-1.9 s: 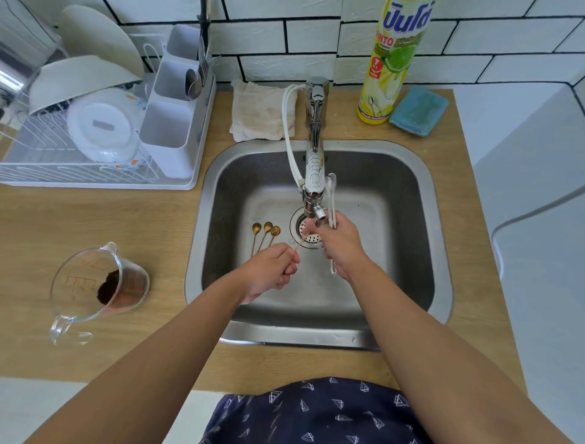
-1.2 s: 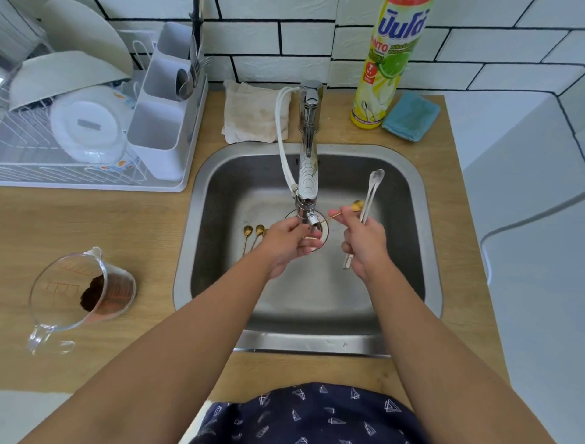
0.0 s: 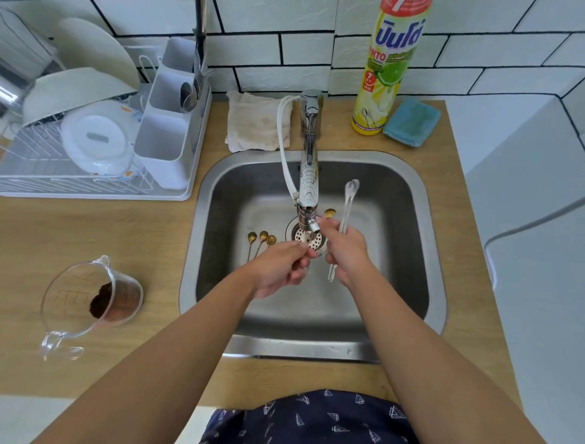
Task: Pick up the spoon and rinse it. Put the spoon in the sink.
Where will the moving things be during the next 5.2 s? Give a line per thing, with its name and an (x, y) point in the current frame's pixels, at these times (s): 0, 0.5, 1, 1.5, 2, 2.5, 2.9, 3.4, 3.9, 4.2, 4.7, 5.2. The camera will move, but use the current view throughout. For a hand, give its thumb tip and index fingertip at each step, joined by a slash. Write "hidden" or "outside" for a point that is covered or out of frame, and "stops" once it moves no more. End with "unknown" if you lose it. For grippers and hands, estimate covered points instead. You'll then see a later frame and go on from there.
bunch of long silver spoons: (343, 227) (322, 240) (340, 239) (336, 238) (326, 233) (313, 249) (328, 233) (321, 241) (321, 233) (348, 231) (351, 224) (357, 234)
small gold spoon: (312, 238) (293, 251) (311, 243) (306, 238) (301, 242) (286, 254) (291, 253) (288, 258) (285, 252) (322, 235) (332, 236) (352, 234)
left hand: (306, 244)/(315, 256) (289, 255)/(292, 263) (291, 252)/(294, 268) (289, 246)/(291, 260) (290, 241)/(298, 264) (284, 256)/(275, 270) (284, 261)/(283, 278) (278, 269)/(277, 284) (275, 261)/(270, 283) (308, 241)/(311, 249) (320, 237)/(328, 238) (264, 260)/(260, 257)
right hand: (316, 224)/(316, 228) (294, 241)/(295, 245) (313, 233)/(312, 240) (306, 235)/(310, 235) (299, 235)/(302, 235) (286, 245)/(286, 248) (300, 236)/(309, 231) (303, 234)/(300, 241) (302, 227)/(299, 232) (327, 224)/(323, 230) (335, 213)/(326, 220) (347, 224)/(337, 234)

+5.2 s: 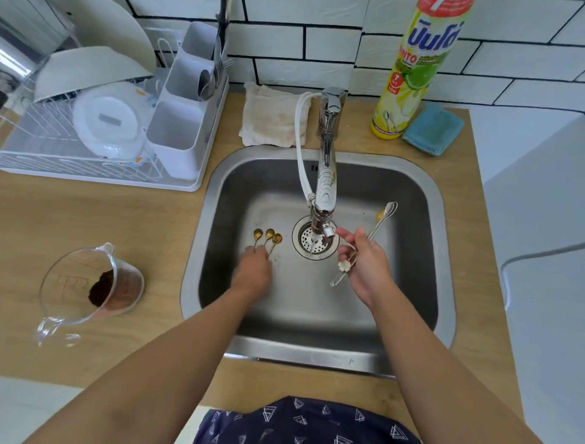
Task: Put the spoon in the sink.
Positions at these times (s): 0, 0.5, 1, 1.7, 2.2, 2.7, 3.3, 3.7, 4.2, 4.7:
bunch of long silver spoons: (367, 241) (361, 246) (342, 249) (332, 245) (329, 247) (327, 255) (335, 249) (326, 251) (330, 246) (338, 240)
small gold spoon: (362, 240) (355, 248) (335, 250) hidden hidden (318, 250) (319, 247) (319, 246) (321, 243) (334, 242)
small gold spoon: (269, 255) (288, 263) (299, 274) (302, 276) (300, 275) (299, 275) (299, 271) (299, 271) (299, 277) (298, 275)
left hand: (269, 258)/(265, 255) (287, 267)/(286, 270) (298, 260)/(299, 262) (305, 266)/(300, 272) (297, 264)/(292, 274) (300, 264)/(298, 273) (301, 256)/(301, 269) (299, 255)/(301, 271) (298, 265)/(301, 278) (299, 261)/(306, 271)
right hand: (357, 230)/(347, 239) (346, 235)/(337, 240) (320, 242)/(321, 240) (308, 236)/(310, 242) (300, 243)/(308, 239) (298, 248)/(303, 243) (315, 232)/(313, 239) (297, 241)/(309, 240) (303, 242)/(308, 240) (318, 231)/(311, 241)

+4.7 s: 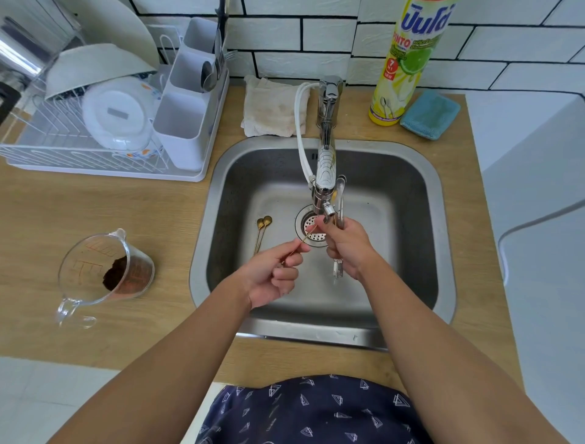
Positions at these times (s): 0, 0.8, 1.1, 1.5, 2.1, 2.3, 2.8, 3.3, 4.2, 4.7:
bunch of long silver spoons: (340, 224) (366, 218) (373, 218) (375, 217) (365, 214) (362, 215) (330, 237) (346, 229) (348, 223) (327, 235)
small gold spoon: (335, 226) (360, 217) (367, 217) (368, 216) (359, 213) (357, 215) (349, 220) (341, 226) stops
small gold spoon: (301, 244) (338, 214) (345, 213) (346, 211) (335, 211) (333, 214) (314, 228) (321, 224) (315, 238) (300, 248)
left hand: (302, 243)/(309, 253) (317, 222)/(321, 228) (325, 218)/(328, 226) (318, 220)/(327, 222) (312, 217)/(316, 237) (318, 219)/(327, 234) (301, 235)/(301, 247) (305, 242)/(309, 245) (307, 253)/(290, 262) (293, 273)/(295, 278)
right hand: (320, 216)/(313, 226) (348, 206)/(344, 212) (355, 205)/(353, 211) (354, 203)/(350, 209) (341, 204)/(342, 211) (337, 207)/(335, 209) (303, 228)/(305, 234) (317, 219)/(320, 221) (329, 212)/(331, 209) (317, 217)/(305, 223)

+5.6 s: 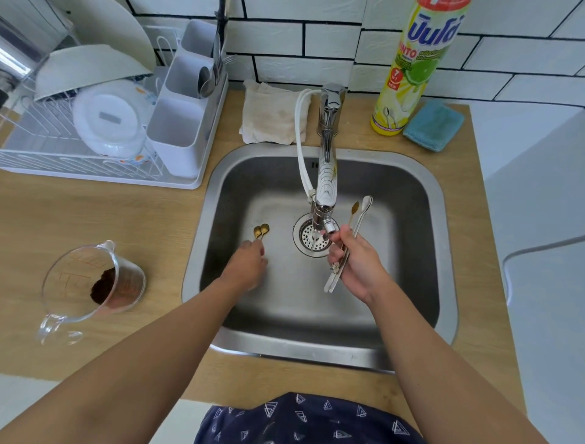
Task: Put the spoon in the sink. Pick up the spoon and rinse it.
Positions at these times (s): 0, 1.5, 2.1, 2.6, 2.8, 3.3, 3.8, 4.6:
bunch of long silver spoons: (351, 241) (335, 248) (330, 251) (332, 252) (334, 248) (329, 252) (335, 244) (334, 242)
small gold spoon: (255, 245) (300, 263) (296, 258) (302, 258) (303, 259) (299, 259) (300, 261) (299, 256)
left hand: (263, 256)/(261, 253) (298, 270)/(300, 279) (295, 268)/(297, 280) (302, 270)/(304, 280) (301, 269)/(305, 280) (296, 270)/(301, 281) (294, 269)/(300, 283) (292, 265)/(298, 278)
right hand: (341, 228)/(335, 238) (310, 230)/(310, 234) (296, 239)/(304, 238) (305, 234)/(309, 237) (317, 227)/(310, 231) (306, 231)/(301, 232) (321, 225)/(312, 234) (320, 227)/(310, 231)

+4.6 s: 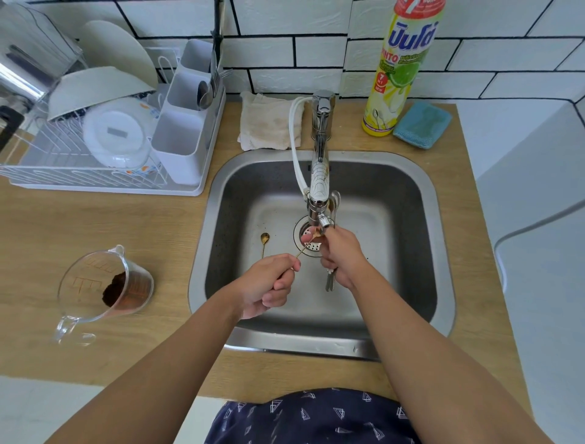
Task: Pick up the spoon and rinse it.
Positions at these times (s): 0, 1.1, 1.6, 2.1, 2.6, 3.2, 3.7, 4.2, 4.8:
bunch of long silver spoons: (333, 240) (332, 240) (356, 231) (358, 233) (358, 235) (352, 234) (356, 233) (352, 232) (344, 238)
small gold spoon: hidden hidden (352, 228) (356, 232) (355, 234) (351, 232) (356, 229) (353, 228) (343, 236)
small gold spoon: hidden hidden (351, 228) (355, 232) (354, 234) (350, 232) (355, 229) (352, 228) (343, 236)
small gold spoon: (299, 254) (302, 257) (328, 218) (338, 218) (338, 223) (328, 225) (332, 222) (331, 219) (321, 229)
left hand: (292, 263)/(298, 274) (302, 260)/(307, 274) (317, 229)/(325, 238) (318, 229)/(321, 234) (315, 236)/(322, 238) (311, 232)/(320, 244) (313, 238)/(315, 244) (316, 226)/(313, 247) (311, 234)/(320, 245)
right hand: (318, 226)/(309, 231) (316, 222)/(307, 232) (333, 219)/(328, 215) (337, 219)/(332, 220) (336, 220)/(334, 222) (327, 218)/(334, 223) (331, 215)/(337, 218) (327, 216)/(335, 218) (318, 227)/(321, 223)

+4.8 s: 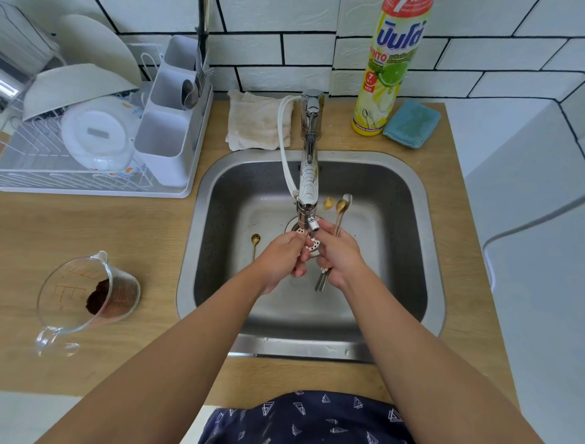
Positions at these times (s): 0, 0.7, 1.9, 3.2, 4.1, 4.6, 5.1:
bunch of long silver spoons: (335, 239) (333, 244) (321, 250) (314, 256) (320, 249) (315, 255) (321, 249)
small gold spoon: (334, 237) (333, 241) (321, 246) hidden hidden hidden hidden
small gold spoon: (334, 237) (332, 241) (321, 246) hidden hidden hidden hidden
small gold spoon: (312, 231) (303, 244) (297, 252) (295, 258) (288, 261) (285, 261) (287, 257)
left hand: (301, 236)/(311, 247) (295, 248)/(294, 271) (290, 252)/(296, 261) (292, 255)/(299, 277) (280, 275)/(282, 284) (283, 264)/(280, 282) (279, 266)/(281, 282)
right hand: (308, 229)/(312, 225) (309, 232)/(312, 233) (296, 237)/(305, 239) (287, 244)/(292, 243) (307, 227)/(299, 235) (284, 243)/(294, 242) (307, 226)/(297, 231)

